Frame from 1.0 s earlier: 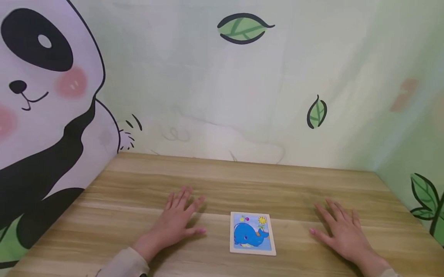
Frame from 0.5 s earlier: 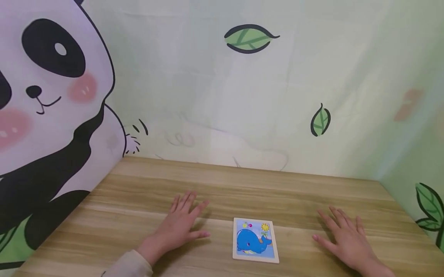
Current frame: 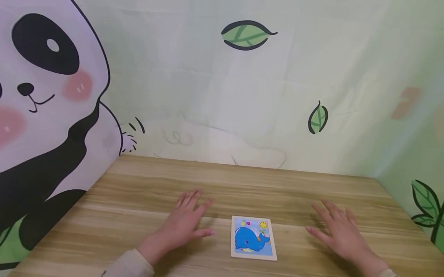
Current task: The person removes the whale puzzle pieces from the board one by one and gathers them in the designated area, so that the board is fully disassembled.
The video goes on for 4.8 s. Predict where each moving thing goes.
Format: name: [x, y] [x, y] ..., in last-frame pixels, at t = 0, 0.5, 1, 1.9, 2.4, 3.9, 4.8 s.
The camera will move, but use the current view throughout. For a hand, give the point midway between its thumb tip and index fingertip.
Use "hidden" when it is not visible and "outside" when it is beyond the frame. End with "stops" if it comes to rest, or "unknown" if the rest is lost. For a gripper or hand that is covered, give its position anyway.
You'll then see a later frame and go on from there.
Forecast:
left hand: [213, 208] [225, 212] [234, 218] [247, 235] [250, 242] [252, 251] [252, 251]
right hand: [300, 209] [291, 203] [280, 201] [260, 201] [252, 204] [241, 212] [239, 215]

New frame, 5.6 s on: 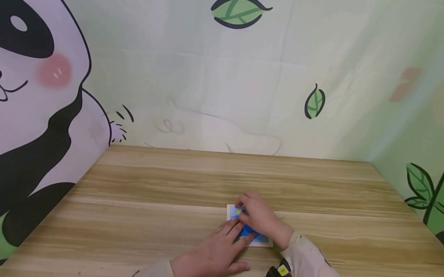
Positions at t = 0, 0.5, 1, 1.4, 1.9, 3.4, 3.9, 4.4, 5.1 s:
light blue corner puzzle piece with dark blue tab: [235, 211] [236, 210] [236, 211] [238, 210] [242, 204] [275, 206] [281, 209] [283, 212] [284, 212]
right hand: [235, 205] [235, 205] [235, 204] [234, 202] [239, 195] [267, 194] [273, 198] stops

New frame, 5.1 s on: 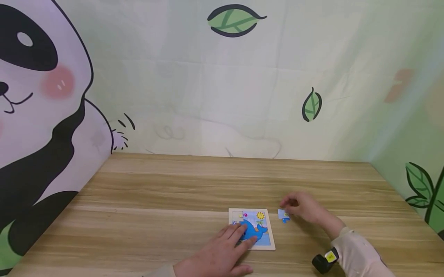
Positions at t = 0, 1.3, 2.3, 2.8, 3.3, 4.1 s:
right hand: [275, 203] [258, 191] [242, 204] [241, 208] stops

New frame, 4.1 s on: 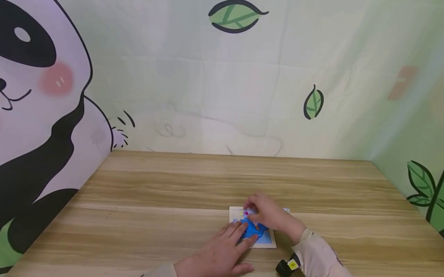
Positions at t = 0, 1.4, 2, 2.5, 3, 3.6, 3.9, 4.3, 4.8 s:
puzzle piece with magenta dot: [248, 214] [249, 213] [250, 212] [251, 211] [253, 211] [253, 209] [253, 207] [258, 205] [268, 204]
right hand: [241, 207] [242, 208] [242, 207] [244, 206] [247, 202] [248, 200] [248, 199] [252, 196] [261, 194]

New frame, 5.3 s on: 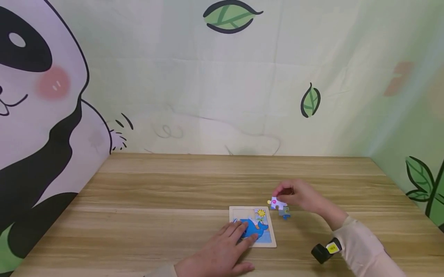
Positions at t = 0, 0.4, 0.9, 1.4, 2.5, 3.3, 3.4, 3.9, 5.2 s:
puzzle piece with magenta dot: [277, 203] [285, 204] [292, 206] [298, 210] [299, 212] stops
right hand: [269, 193] [276, 194] [283, 196] [287, 198] [288, 201] [285, 197] [283, 195] [276, 190] [254, 203]

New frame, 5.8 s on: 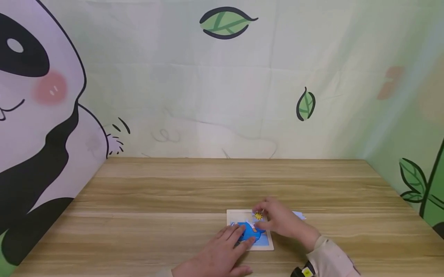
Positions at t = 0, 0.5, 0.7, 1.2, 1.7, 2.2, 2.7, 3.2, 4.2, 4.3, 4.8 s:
puzzle piece with yellow sun: [259, 216] [259, 216] [259, 216] [259, 215] [260, 213] [260, 214] [262, 213] [268, 209] [292, 205] [294, 205] [302, 206]
right hand: [248, 213] [249, 213] [249, 213] [249, 212] [252, 207] [253, 205] [256, 203] [261, 199] [282, 195] [284, 196] [291, 196]

